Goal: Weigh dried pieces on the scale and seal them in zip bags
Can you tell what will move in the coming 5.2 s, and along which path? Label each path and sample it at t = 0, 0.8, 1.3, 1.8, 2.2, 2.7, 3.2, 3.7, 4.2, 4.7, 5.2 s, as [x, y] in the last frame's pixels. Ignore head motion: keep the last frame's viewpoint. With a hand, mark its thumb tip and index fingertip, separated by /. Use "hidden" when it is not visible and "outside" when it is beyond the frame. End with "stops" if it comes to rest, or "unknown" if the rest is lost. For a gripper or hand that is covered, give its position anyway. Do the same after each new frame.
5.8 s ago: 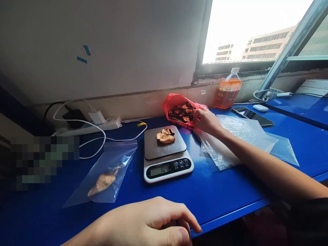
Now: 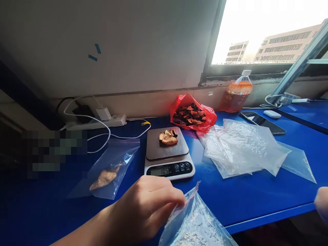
clear zip bag: [197, 224] [197, 237] [183, 245] [184, 236] [167, 229] [151, 186] [136, 196] [142, 169] [138, 163] stops
tan dried peel pieces: [168, 137] [168, 137] [168, 137] [168, 137] [168, 137] [168, 137] [168, 137] [168, 137] [167, 145] [150, 160] [141, 165]
left hand: [175, 201]/[184, 209] [178, 208]/[185, 217] [168, 202]/[173, 217] [164, 201]/[166, 207] [150, 181]/[144, 197] [186, 230]/[170, 163] [177, 218]/[183, 172] [162, 180]/[162, 140] [158, 176]/[147, 132] stops

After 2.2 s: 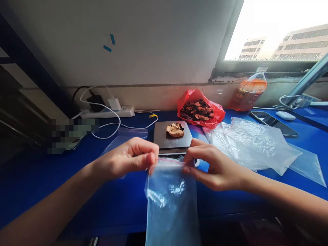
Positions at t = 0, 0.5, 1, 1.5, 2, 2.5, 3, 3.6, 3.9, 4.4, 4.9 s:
clear zip bag: [172, 204] [158, 169] [145, 175] [150, 154] [146, 149] [147, 148] [146, 147] [145, 143] [144, 148] [167, 168] [175, 149]
tan dried peel pieces: [175, 130] [175, 130] [175, 130] [175, 130] [174, 136] [159, 146] [150, 151] [151, 150] [152, 150] [159, 178] [173, 168]
left hand: [161, 159]/[153, 176] [189, 207]/[177, 150] [180, 200]/[190, 158] [168, 167]/[170, 129] [163, 163]/[156, 121] [164, 163]/[156, 120] [163, 162]/[156, 121] [167, 154]/[154, 118] [173, 163]/[159, 124] [164, 139]/[160, 127] [164, 139]/[164, 138]
right hand: [185, 170]/[189, 174] [182, 164]/[182, 167] [179, 191]/[172, 199] [173, 140]/[171, 132] [184, 140]/[174, 132] [168, 151]/[161, 149] [184, 131]/[181, 126] [158, 141]/[160, 142] [161, 162]/[162, 169] [195, 135]/[197, 141] [202, 117]/[203, 121]

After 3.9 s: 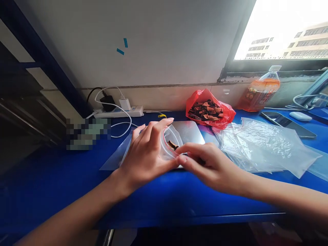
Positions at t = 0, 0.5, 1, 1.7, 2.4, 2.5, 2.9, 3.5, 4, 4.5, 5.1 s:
clear zip bag: [159, 146] [182, 165] [189, 147] [196, 172] [212, 209] [212, 209] [193, 170] [116, 119] [129, 135] [133, 136] [137, 146]
tan dried peel pieces: [167, 147] [184, 173] [192, 166] [206, 192] [226, 223] [226, 223] [206, 186] [122, 133] [133, 141] [136, 139] [139, 147]
left hand: [187, 160]/[174, 123] [179, 136]/[171, 126] [179, 137]/[176, 137] [172, 139]/[168, 145] [183, 159]/[184, 161] [182, 158]/[184, 160] [166, 138]/[166, 142] [90, 94]/[83, 92] [129, 117]/[118, 109] [139, 125]/[136, 120] [141, 127]/[140, 127]
right hand: [177, 158]/[176, 165] [210, 133]/[212, 139] [215, 116]/[217, 119] [204, 128]/[200, 129] [189, 157]/[189, 163] [189, 157]/[189, 162] [199, 136]/[198, 139] [217, 111]/[215, 113] [197, 115]/[197, 110] [197, 112]/[198, 107] [201, 107]/[197, 106]

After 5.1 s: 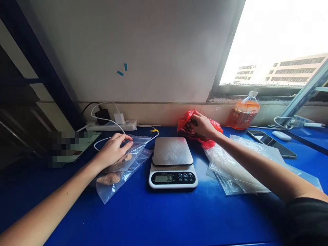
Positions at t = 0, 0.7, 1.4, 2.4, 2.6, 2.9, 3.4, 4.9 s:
dark brown dried peel pieces: [191, 126] [200, 135] [216, 149] [170, 148] [172, 147] [173, 149] stops
left hand: [133, 142]/[132, 141] [136, 145]/[135, 145] [139, 148]/[140, 147] [140, 150]/[141, 150] [139, 150]/[141, 150] [140, 150]/[141, 150] [140, 151]/[141, 150] [142, 154]/[143, 152]

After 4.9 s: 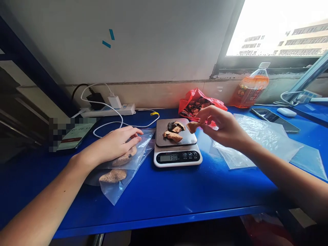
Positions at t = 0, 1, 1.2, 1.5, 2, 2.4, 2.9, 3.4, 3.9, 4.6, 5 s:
clear zip bag: [268, 139] [268, 139] [268, 139] [268, 139] [268, 139] [265, 139] [267, 155] [208, 205] [205, 207] [202, 213] [203, 218]
small brown dried peel piece: [193, 127] [201, 118] [201, 119] [201, 108] hidden hidden hidden hidden hidden hidden hidden
left hand: [142, 137]/[143, 135] [144, 138]/[144, 135] [143, 138]/[144, 135] [143, 137]/[144, 137] [142, 139]/[144, 136] [142, 139]/[143, 137] [144, 139]/[148, 135] [174, 176]/[183, 175] [174, 184]/[174, 194] [170, 179]/[174, 190] [169, 175]/[174, 189]
right hand: [200, 125]/[197, 121] [210, 116]/[205, 118] [209, 119]/[204, 123] [207, 108]/[204, 107] [249, 118]/[244, 115] [239, 127]/[237, 126] [230, 125]/[229, 130] [189, 167]/[190, 172] [187, 174]/[189, 180] [185, 179]/[186, 180] [186, 182]/[190, 193]

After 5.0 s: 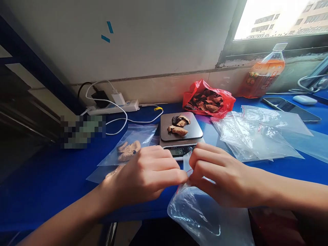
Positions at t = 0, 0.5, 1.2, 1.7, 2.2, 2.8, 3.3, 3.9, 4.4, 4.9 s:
clear zip bag: [210, 210] [212, 212] [175, 179] [158, 171] [155, 156] [149, 155] [150, 155] [157, 159] [155, 157] [154, 156]
dark brown dried peel pieces: [178, 126] [178, 126] [178, 126] [178, 126] [182, 122] [180, 120] [179, 120] [182, 120] [179, 120] [176, 125]
left hand: [174, 168]/[179, 183] [172, 198]/[183, 194] [143, 131]/[149, 124] [176, 169]/[169, 124] [164, 164]/[158, 118] [163, 157]/[149, 108] [162, 158]/[150, 110] [168, 163]/[167, 121] [165, 161]/[164, 120] [168, 157]/[162, 116]
right hand: [192, 176]/[196, 186] [197, 177]/[195, 188] [200, 148]/[205, 155] [179, 147]/[180, 149] [187, 131]/[184, 126] [182, 124]/[176, 119] [180, 131]/[179, 137] [186, 117]/[181, 114] [180, 125]/[173, 121] [178, 135]/[167, 123]

